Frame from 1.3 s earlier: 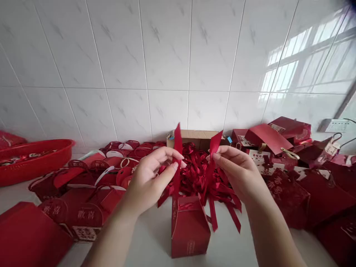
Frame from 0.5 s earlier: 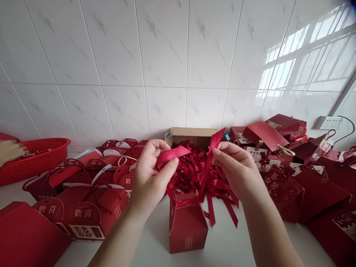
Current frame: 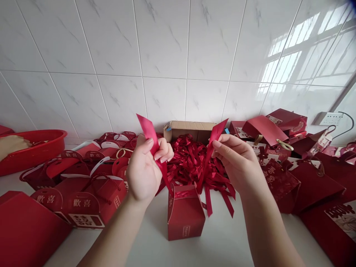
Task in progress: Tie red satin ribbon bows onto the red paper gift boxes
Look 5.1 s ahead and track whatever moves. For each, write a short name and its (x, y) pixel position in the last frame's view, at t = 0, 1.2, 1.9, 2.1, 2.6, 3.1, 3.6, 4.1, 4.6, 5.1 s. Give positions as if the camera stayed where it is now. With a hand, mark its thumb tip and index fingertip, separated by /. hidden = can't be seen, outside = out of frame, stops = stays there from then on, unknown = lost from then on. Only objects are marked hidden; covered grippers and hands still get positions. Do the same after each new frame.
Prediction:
small red paper gift box: (186, 215) (185, 220) (189, 239) (190, 229) (189, 220) (188, 222) (188, 222) (188, 222) (188, 222) (190, 239)
red satin ribbon: (185, 194) (184, 197) (188, 212) (189, 206) (188, 200) (188, 199) (186, 201) (188, 174) (185, 172) (192, 187)
left hand: (154, 139)/(156, 153) (174, 144)/(168, 143) (174, 148)/(170, 146) (175, 146)/(168, 144) (177, 146)/(173, 144) (192, 155)/(186, 149) (197, 163)/(192, 163) (189, 164)/(191, 155) (183, 149)/(189, 152) (155, 186)/(157, 182)
right hand: (214, 143)/(215, 143) (218, 142)/(219, 143) (222, 144)/(223, 146) (224, 142)/(226, 143) (222, 142)/(224, 144) (208, 148)/(205, 148) (198, 171)/(194, 172) (200, 167)/(193, 174) (197, 166)/(186, 168) (234, 176)/(230, 184)

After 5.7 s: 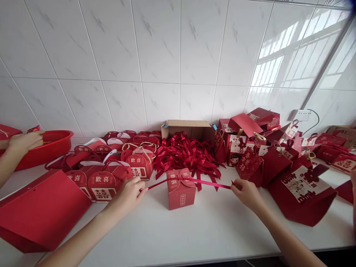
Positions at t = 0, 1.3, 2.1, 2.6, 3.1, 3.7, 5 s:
left hand: (146, 185)/(139, 196) (152, 150)/(161, 142) (170, 170)/(169, 175) (165, 176)/(163, 182) (166, 178)/(161, 184) (166, 180)/(158, 185) (143, 179)/(136, 182)
right hand: (232, 187)/(237, 192) (207, 139)/(210, 142) (173, 194)/(169, 173) (174, 192)/(171, 176) (183, 181)/(185, 169) (190, 181)/(198, 185) (217, 165)/(211, 169)

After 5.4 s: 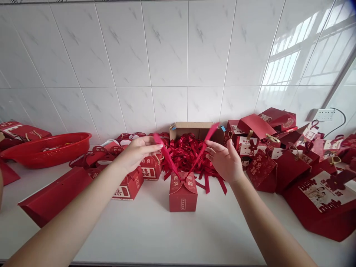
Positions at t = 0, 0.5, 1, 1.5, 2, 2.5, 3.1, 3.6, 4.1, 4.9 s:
left hand: (164, 146)/(162, 144) (176, 138)/(173, 139) (178, 183)/(170, 183) (183, 178)/(178, 182) (171, 180)/(164, 180) (172, 179)/(166, 181) (176, 172)/(172, 180) (188, 171)/(184, 178) (172, 176)/(168, 181) (159, 182)/(158, 174)
right hand: (228, 138)/(208, 142) (215, 134)/(202, 145) (179, 188)/(179, 178) (179, 189)/(177, 181) (178, 190)/(177, 176) (189, 182)/(193, 185) (191, 183)/(197, 187) (191, 184)/(194, 187) (191, 184)/(196, 187) (201, 182)/(202, 180)

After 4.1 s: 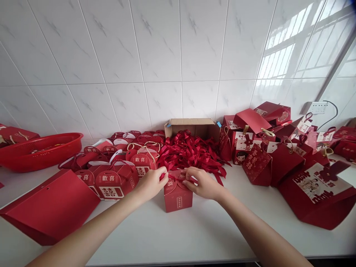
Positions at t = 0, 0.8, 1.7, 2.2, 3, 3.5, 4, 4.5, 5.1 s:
left hand: (166, 174)/(162, 180) (153, 181)/(152, 173) (154, 159)/(158, 155) (165, 153)/(166, 154) unknown
right hand: (186, 182)/(191, 185) (196, 180)/(197, 177) (205, 153)/(199, 153) (184, 139)/(184, 148) (196, 144)/(201, 155) (193, 140)/(193, 147) (184, 134)/(180, 140) (182, 133)/(177, 139) (210, 151)/(209, 160)

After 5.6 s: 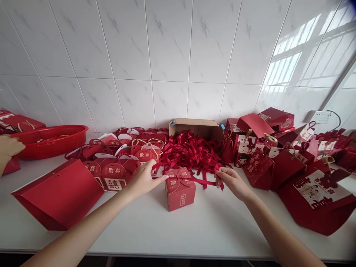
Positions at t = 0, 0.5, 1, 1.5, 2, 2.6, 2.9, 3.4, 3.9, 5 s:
small red paper gift box: (180, 191) (180, 192) (185, 196) (185, 201) (184, 201) (184, 202) (184, 204) stops
red satin ribbon: (181, 178) (184, 177) (192, 172) (190, 173) (187, 172) (189, 174) (190, 177) (189, 180) (185, 180) (188, 178)
left hand: (166, 175)/(154, 172) (175, 174)/(176, 173) (186, 179)/(183, 175) (186, 171)/(187, 174) (184, 169)/(183, 169) (182, 188)/(176, 188) (181, 184)/(176, 187) (179, 187)/(170, 190) (181, 174)/(182, 176) (185, 178)/(184, 182)
right hand: (216, 170)/(217, 179) (196, 170)/(198, 177) (200, 170)/(195, 173) (192, 173)/(187, 171) (186, 177)/(185, 181) (190, 175)/(188, 179) (191, 179)/(187, 184) (190, 179)/(190, 188) (188, 184)/(185, 188) (187, 179)/(194, 179)

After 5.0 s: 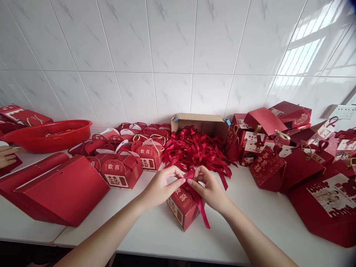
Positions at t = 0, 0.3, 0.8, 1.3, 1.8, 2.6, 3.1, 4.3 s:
red satin ribbon: (189, 178) (187, 180) (185, 180) (187, 180) (186, 180) (185, 187) (185, 186) (183, 188)
left hand: (185, 178)/(184, 182) (187, 183)/(182, 183) (182, 182)/(182, 184) (182, 181)/(186, 177) (184, 178)/(182, 174) (181, 183)/(183, 186) (181, 182)/(184, 186) (175, 186)/(177, 186)
right hand: (187, 179)/(196, 179) (187, 180)/(194, 180) (186, 185)/(183, 183) (187, 182)/(187, 188) (186, 179)/(185, 190) (194, 190)/(191, 186) (193, 185)/(192, 183) (190, 193)/(174, 196)

